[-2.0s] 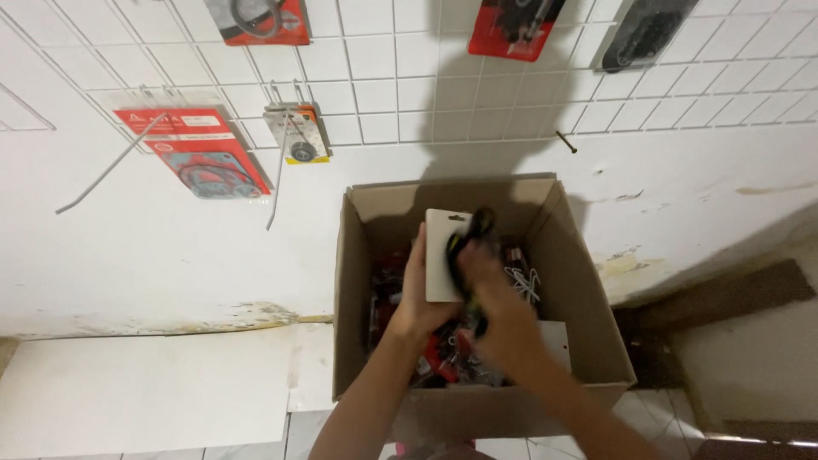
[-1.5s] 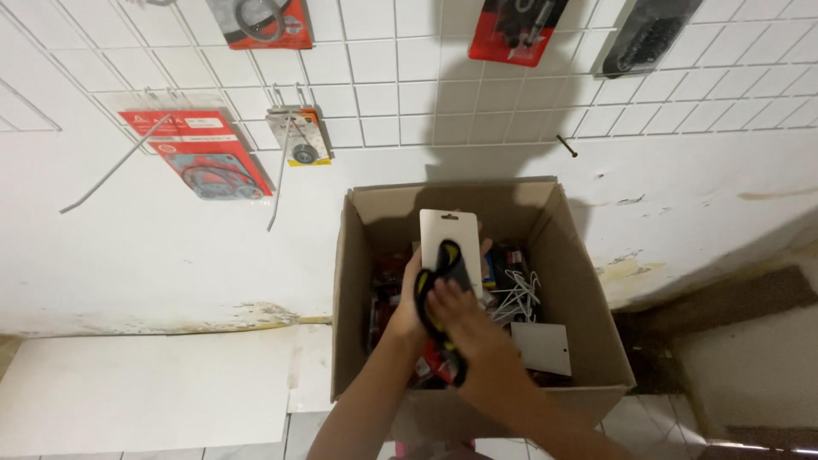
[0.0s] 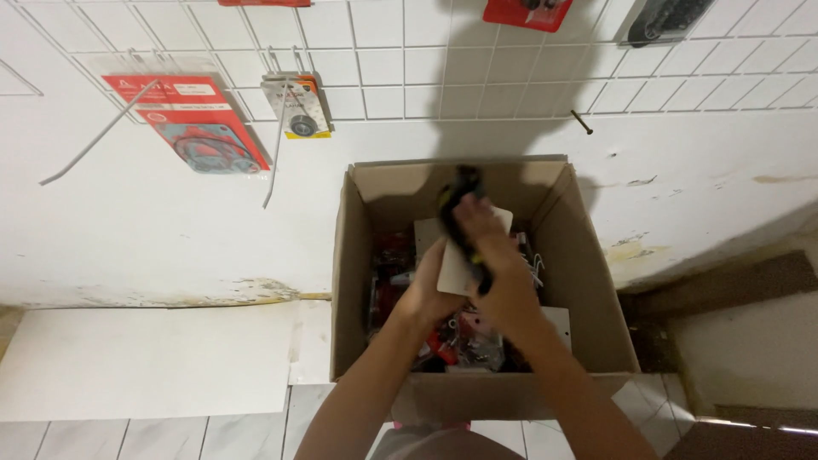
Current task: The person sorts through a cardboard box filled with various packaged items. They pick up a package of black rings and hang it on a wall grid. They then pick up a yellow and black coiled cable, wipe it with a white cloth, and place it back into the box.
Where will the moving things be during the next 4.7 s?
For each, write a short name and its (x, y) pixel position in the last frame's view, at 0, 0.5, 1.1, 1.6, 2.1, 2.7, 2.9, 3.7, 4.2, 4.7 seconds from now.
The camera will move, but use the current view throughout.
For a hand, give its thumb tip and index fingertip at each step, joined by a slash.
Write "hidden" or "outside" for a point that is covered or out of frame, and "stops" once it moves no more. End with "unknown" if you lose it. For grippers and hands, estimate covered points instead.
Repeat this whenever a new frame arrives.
black, grey and yellow cloth: (464, 224) (498, 218) (476, 249) (481, 260) (482, 277) (472, 283) (496, 245) (491, 231) (495, 248) (467, 282)
left hand: (448, 236)/(480, 234) (454, 233)/(483, 235) (453, 225)/(492, 226) (447, 235)/(481, 236) (434, 216)/(476, 223) (429, 216)/(469, 231) (455, 230)/(488, 240) (455, 230)/(493, 232) (451, 228)/(497, 237) (436, 221)/(486, 231)
right hand: (468, 257)/(461, 209) (480, 244)/(491, 200) (468, 283)/(478, 232) (469, 291)/(482, 238) (468, 324)/(479, 262) (466, 319)/(469, 264) (475, 309)/(496, 225) (481, 278)/(488, 210) (484, 298)/(489, 236) (459, 321)/(468, 262)

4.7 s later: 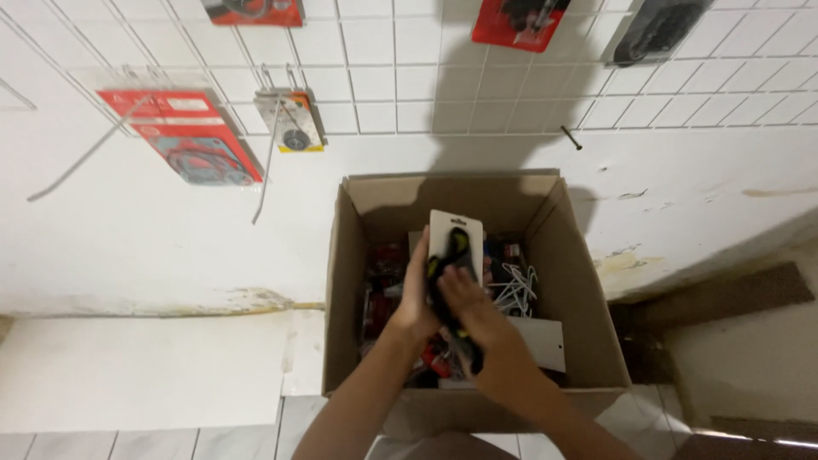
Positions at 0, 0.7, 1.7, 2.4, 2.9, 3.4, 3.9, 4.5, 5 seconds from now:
red and black blister pack with white back: (455, 258) (463, 269) (456, 271) (458, 267) (469, 273) (463, 272) stops
black, grey and yellow cloth: (454, 293) (483, 252) (473, 250) (474, 273) (493, 247) (479, 251) (470, 264) (467, 276) (482, 269)
left hand: (424, 233)/(473, 242) (446, 240)/(485, 241) (420, 267)/(456, 281) (421, 227)/(471, 215) (442, 236)/(476, 241) (446, 237)/(482, 239) (438, 232)/(476, 238) (436, 226)/(481, 221) (441, 227)/(487, 236)
right hand: (447, 331)/(454, 273) (458, 287)/(484, 230) (474, 282)/(481, 256) (469, 324)/(465, 278) (490, 286)/(482, 245) (487, 282)/(467, 251) (475, 296)/(456, 269) (471, 317)/(456, 282) (478, 313)/(478, 270)

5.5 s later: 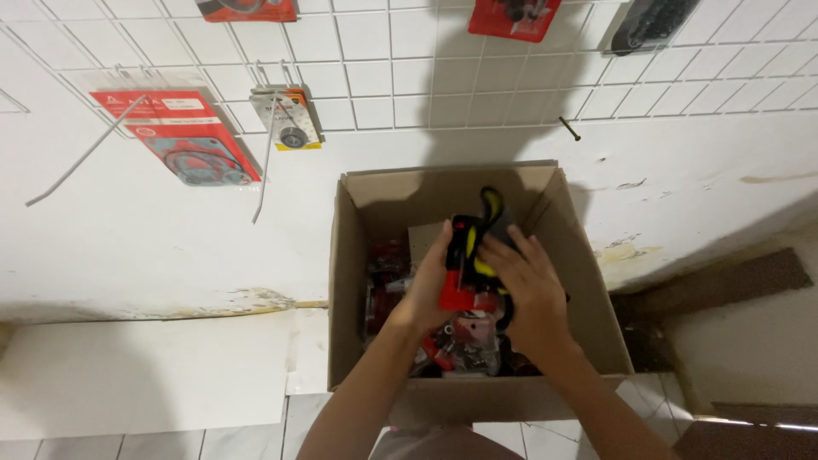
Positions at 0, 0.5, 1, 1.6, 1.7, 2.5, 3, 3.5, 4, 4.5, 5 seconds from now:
red and black blister pack with white back: (469, 263) (473, 264) (458, 259) (437, 245) (439, 243) (450, 254) (459, 263) (464, 269) (456, 263) (463, 261) (466, 261)
black, grey and yellow cloth: (493, 249) (504, 233) (494, 253) (485, 279) (468, 292) (492, 269) (481, 249) (477, 244) (468, 250) (482, 251) (485, 235)
left hand: (444, 225)/(490, 239) (441, 223)/(489, 233) (417, 220)/(466, 205) (388, 223)/(429, 195) (389, 223)/(433, 194) (405, 222)/(453, 200) (428, 226)/(474, 232) (439, 230)/(479, 231) (427, 224)/(471, 229) (435, 225)/(472, 233) (437, 222)/(478, 232)
right hand: (491, 295)/(482, 252) (496, 282)/(492, 230) (478, 298)/(491, 235) (469, 321)/(476, 272) (459, 333)/(457, 290) (483, 293)/(493, 251) (470, 296)/(475, 244) (473, 275)/(471, 235) (475, 293)/(468, 249) (470, 299)/(475, 253) (481, 289)/(478, 236)

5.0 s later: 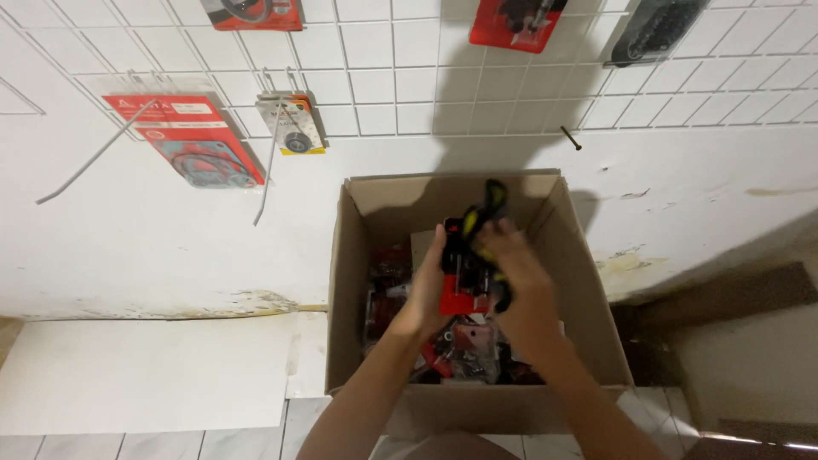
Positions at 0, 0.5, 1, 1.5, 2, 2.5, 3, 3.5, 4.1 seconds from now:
red and black blister pack with white back: (468, 266) (463, 264) (459, 263) (463, 263) (457, 263) (439, 249) (440, 250) (463, 260) (469, 265)
black, grey and yellow cloth: (487, 240) (482, 248) (474, 261) (500, 253) (498, 260) (475, 292) (481, 285) (473, 275) (488, 241)
left hand: (439, 227)/(481, 237) (434, 226)/(474, 233) (424, 227)/(467, 231) (424, 226)/(471, 226) (415, 224)/(467, 215) (390, 226)/(436, 203) (394, 228)/(439, 206) (422, 225)/(469, 217) (439, 227)/(483, 231)
right hand: (482, 293)/(479, 241) (470, 298)/(473, 241) (469, 319)/(466, 268) (498, 290)/(493, 247) (495, 291)/(493, 248) (466, 334)/(470, 287) (470, 323)/(477, 279) (477, 313)/(477, 261) (486, 289)/(482, 242)

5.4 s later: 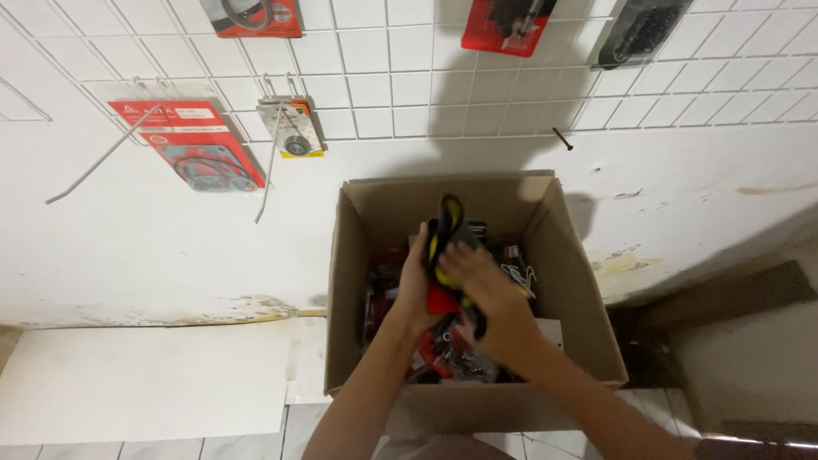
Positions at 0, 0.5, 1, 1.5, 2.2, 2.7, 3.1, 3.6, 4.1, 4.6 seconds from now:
red and black blister pack with white back: (454, 266) (457, 265) (461, 266) (461, 264) (444, 248) (441, 248) (441, 248) (427, 239) (435, 248) (447, 260)
black, grey and yellow cloth: (454, 257) (472, 261) (491, 239) (472, 252) (484, 264) (478, 268) (475, 270) (461, 292) (444, 264) (447, 233)
left hand: (419, 227)/(466, 236) (424, 227)/(473, 233) (429, 227)/(474, 228) (431, 226)/(474, 229) (400, 214)/(450, 202) (394, 221)/(442, 207) (397, 221)/(444, 208) (376, 221)/(419, 198) (396, 225)/(439, 206) (422, 228)/(457, 220)
right hand: (462, 308)/(445, 263) (473, 302)/(470, 261) (487, 275)/(483, 234) (467, 278)/(466, 236) (474, 288)/(480, 245) (468, 280)/(478, 237) (465, 285)/(476, 237) (452, 315)/(459, 269) (433, 304)/(435, 250) (438, 257)/(444, 209)

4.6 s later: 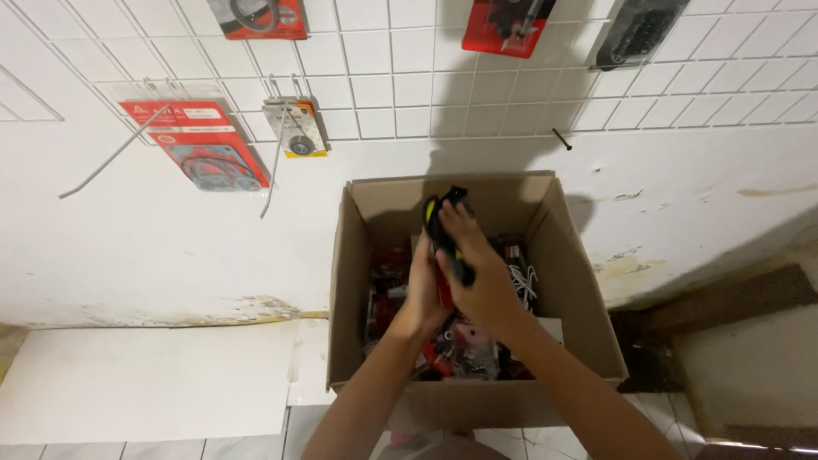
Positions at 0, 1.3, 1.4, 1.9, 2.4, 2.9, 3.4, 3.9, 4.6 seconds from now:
red and black blister pack with white back: (447, 258) (436, 249) (439, 251) (460, 262) (456, 262) (470, 227) (439, 242) (454, 264) (450, 260)
black, grey and yellow cloth: (447, 231) (490, 264) (443, 272) (466, 233) (481, 220) (525, 237) (445, 277) (455, 247) (456, 264)
left hand: (424, 227)/(457, 219) (389, 229)/(431, 213) (398, 232)/(456, 228) (430, 230)/(476, 230) (444, 232)/(451, 216) (435, 232)/(414, 222) (405, 226)/(453, 213) (424, 239)/(462, 230) (417, 230)/(469, 235)
right hand: (438, 254)/(444, 207) (491, 282)/(498, 248) (444, 295)/(437, 260) (462, 256)/(470, 216) (474, 235)/(482, 195) (503, 252)/(510, 238) (450, 302)/(454, 242) (444, 286)/(445, 231) (458, 263)/(453, 256)

